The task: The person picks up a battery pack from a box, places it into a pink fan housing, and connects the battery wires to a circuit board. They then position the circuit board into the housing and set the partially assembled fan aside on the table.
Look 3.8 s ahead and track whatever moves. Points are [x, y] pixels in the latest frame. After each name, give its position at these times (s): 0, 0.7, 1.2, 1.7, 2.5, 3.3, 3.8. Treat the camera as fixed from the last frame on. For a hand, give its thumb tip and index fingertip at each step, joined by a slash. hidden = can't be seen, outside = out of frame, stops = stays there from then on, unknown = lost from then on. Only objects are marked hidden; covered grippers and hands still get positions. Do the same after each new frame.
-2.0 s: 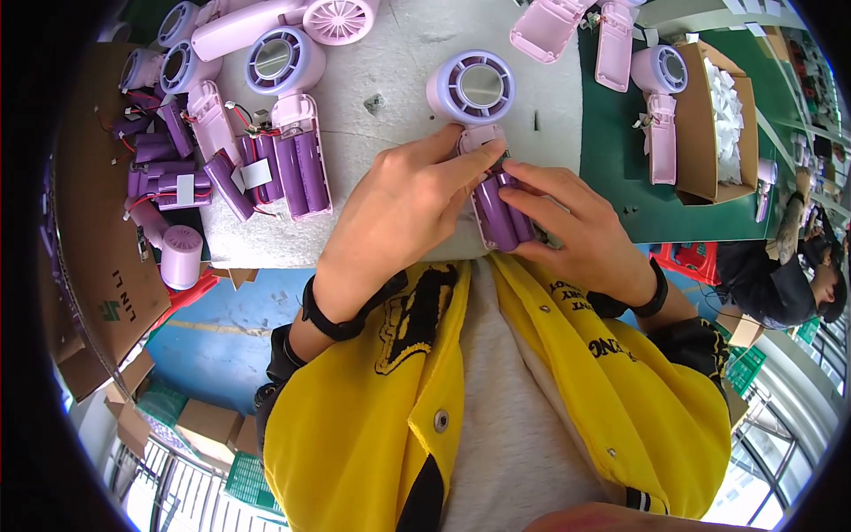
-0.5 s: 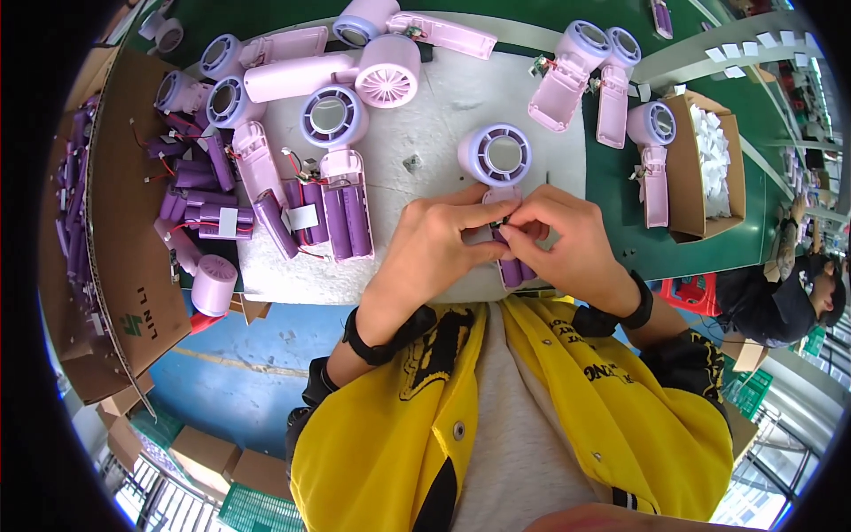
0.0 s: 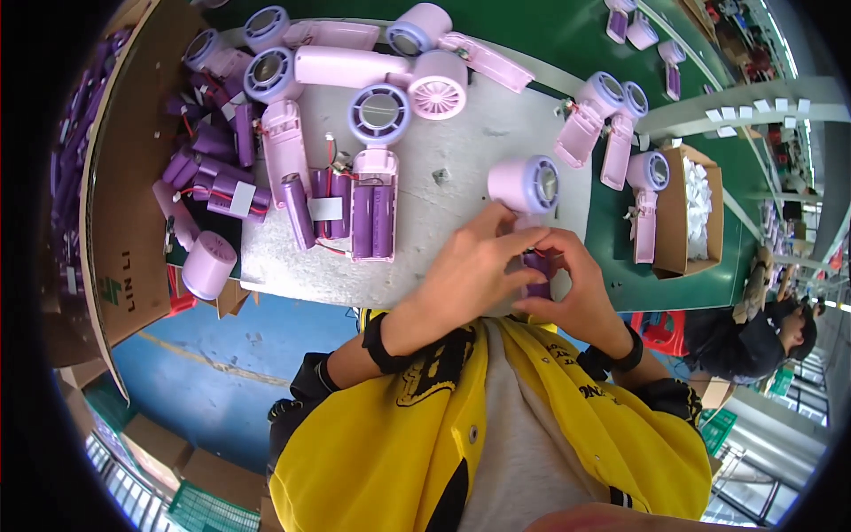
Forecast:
pink fan housing with battery: [529, 219] [580, 28] [621, 54] stops
open pink fan housing: [460, 47] [460, 47] [465, 47] [558, 170] [518, 289] [519, 274] [522, 272]
purple battery pack: [330, 203] [330, 203] [330, 203] [330, 203] [330, 203] [338, 208] [324, 221]
left hand: [528, 278]/[544, 230] [543, 249]/[548, 230] [537, 247]/[542, 230] [533, 225]/[526, 174] [530, 235]/[545, 206] [525, 238]/[539, 208] [513, 250]/[522, 223]
right hand: [524, 292]/[534, 251] [581, 41]/[581, 29] [514, 63]/[512, 50] [585, 208]/[569, 189] [388, 167]/[393, 149] [362, 148]/[364, 126] [329, 173]/[336, 159]

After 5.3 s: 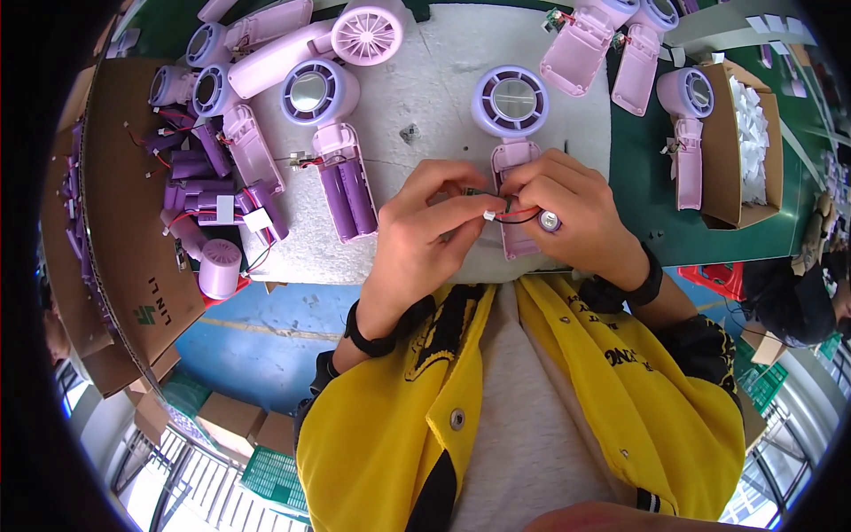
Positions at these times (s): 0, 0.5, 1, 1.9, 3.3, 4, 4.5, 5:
purple battery pack: [547, 218] [546, 218] [580, 216] [573, 177] [562, 195] [555, 207] [555, 204] [560, 194]
left hand: [465, 218]/[493, 198] [496, 226]/[519, 210] [492, 219]/[509, 188] [497, 212]/[499, 187] [485, 213]/[485, 180] [490, 209]/[506, 169] [496, 204]/[510, 178] [501, 203]/[510, 169]
right hand: [513, 205]/[533, 205] [522, 205]/[530, 203] [538, 204]/[557, 204] [525, 204]/[526, 190] [518, 208]/[521, 200] [524, 201]/[523, 167] [527, 200]/[522, 168] [528, 192]/[525, 160]

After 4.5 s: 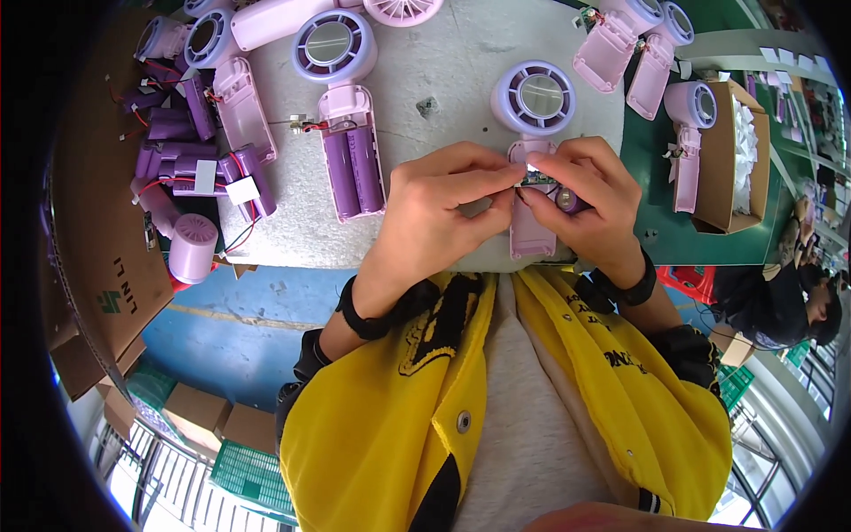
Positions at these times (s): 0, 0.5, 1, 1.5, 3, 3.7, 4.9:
open pink fan housing: [532, 149] [532, 149] [532, 149] [532, 149] [532, 149] [516, 164] [508, 160]
purple battery pack: [569, 198] [575, 188] [580, 191] [583, 196] [569, 182] [560, 185] [550, 183]
pink fan housing with round grille: hidden hidden hidden hidden hidden outside [676, 157]
left hand: [501, 194]/[522, 168] [507, 193]/[522, 158] [509, 191]/[524, 147] [511, 194]/[525, 149] [493, 178]/[526, 159] [484, 191]/[509, 162] [473, 187]/[498, 158]
right hand: [531, 193]/[535, 159] [533, 184]/[538, 151] [543, 179]/[548, 155] [538, 180]/[546, 161] [534, 171]/[546, 152] [574, 192]/[575, 170] [695, 110]/[677, 90]

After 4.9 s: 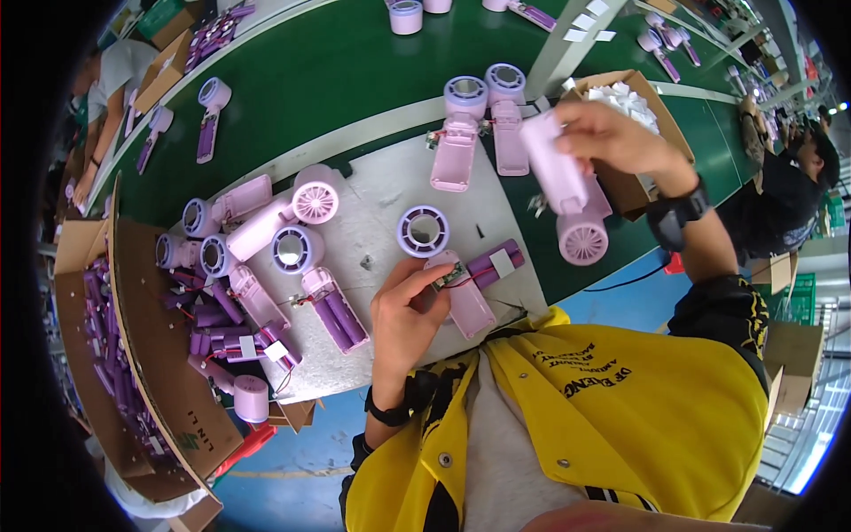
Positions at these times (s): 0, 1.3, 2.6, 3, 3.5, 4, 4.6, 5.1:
purple battery pack: [495, 265] [487, 270] [492, 264] [508, 283] [509, 313] [503, 309] [481, 307] [478, 298]
pink fan housing with round grille: [565, 186] [540, 170] stops
left hand: [442, 295]/[447, 267] [441, 296]/[447, 269] [432, 295]/[436, 267] [439, 290]/[443, 258] [455, 287]/[453, 257] [457, 287]/[455, 256] [446, 288]/[457, 254] [445, 290]/[457, 255]
right hand: [558, 139]/[542, 132] [515, 281]/[513, 270] [591, 197]/[591, 177] [508, 293]/[477, 263] [540, 346]/[476, 294] [525, 332]/[480, 287] [505, 326]/[475, 288] [507, 323]/[492, 295]

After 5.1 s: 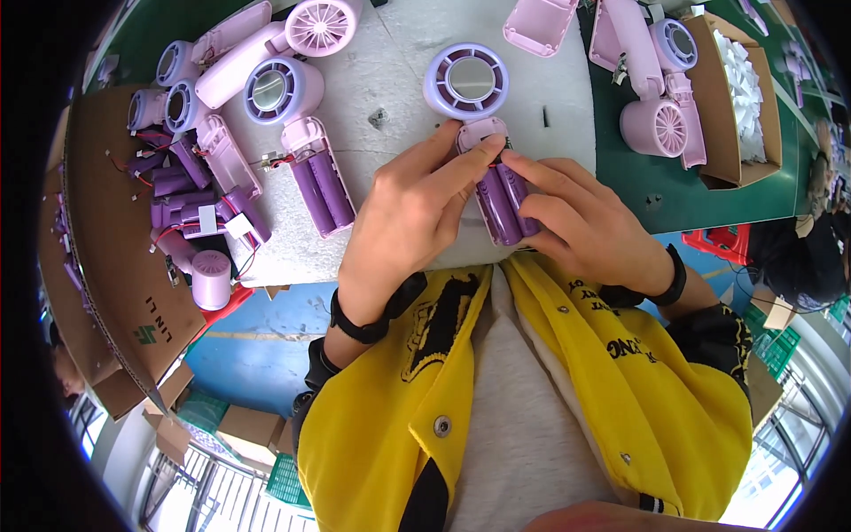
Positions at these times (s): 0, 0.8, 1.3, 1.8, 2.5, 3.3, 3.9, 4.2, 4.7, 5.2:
open pink fan housing: [483, 138] [469, 144] [468, 148] [477, 98] outside outside stops
purple battery pack: [505, 202] [503, 199] [511, 198] [499, 62] outside outside stops
pink fan housing with battery: [303, 140] [303, 140] [303, 140] [303, 140] [303, 140] [380, 110] [442, 128] stops
pink fan housing with round grille: [274, 43] [274, 43] [274, 43] [274, 43] [274, 43] [274, 43] [274, 43] [293, 2] [280, 30] [253, 47]
left hand: [466, 179]/[496, 140] [490, 199]/[488, 135] [502, 199]/[503, 137] [534, 186]/[521, 139] [552, 179]/[548, 171] [548, 212]/[548, 203] [468, 153]/[444, 123] [471, 156]/[447, 129] [466, 158]/[440, 130] [467, 159]/[433, 131]
right hand: [529, 241]/[525, 205] [518, 219]/[496, 174] [528, 223]/[514, 184] [580, 169]/[560, 92] outside [472, 35]/[391, 26] outside outside outside [490, 135]/[442, 70]

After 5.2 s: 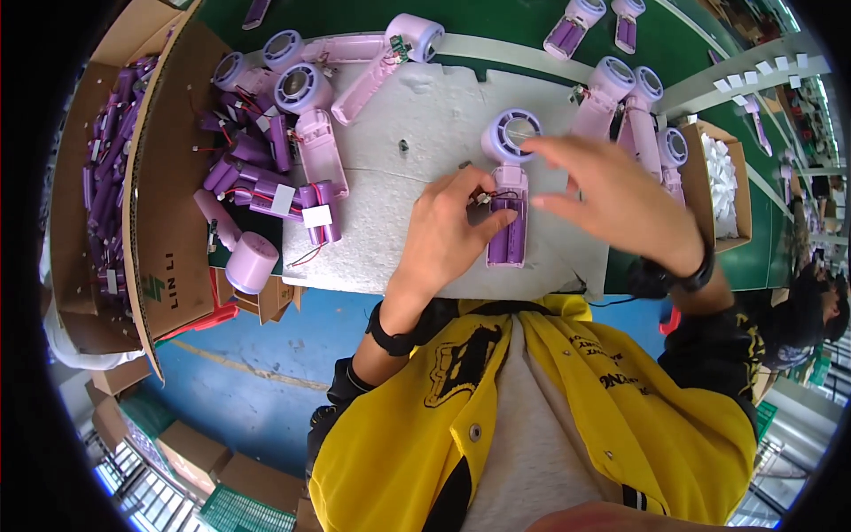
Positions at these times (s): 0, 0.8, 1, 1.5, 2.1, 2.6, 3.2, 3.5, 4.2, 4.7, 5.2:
pink fan housing with battery: [509, 184] [526, 210] [526, 209] [531, 209] [531, 212] [535, 212] [532, 210] [529, 212] [532, 213] [531, 225] [533, 235]
left hand: [509, 218]/[488, 190] [502, 246]/[507, 218] [496, 258]/[514, 228] [507, 226]/[510, 205] [506, 252]/[528, 219] [512, 249]/[527, 215] [511, 247]/[520, 220] [505, 249]/[502, 222] [498, 248]/[508, 230] [493, 258]/[489, 255] [503, 267]/[511, 254]
right hand: [541, 198]/[519, 142] [537, 238]/[529, 220] [536, 238]/[533, 221] [525, 244]/[538, 226] [532, 246]/[547, 244] [539, 248]/[547, 242] [538, 248]/[543, 237] [534, 246]/[535, 231] [560, 237]/[558, 217] [548, 259]/[548, 235] [551, 268]/[553, 242]

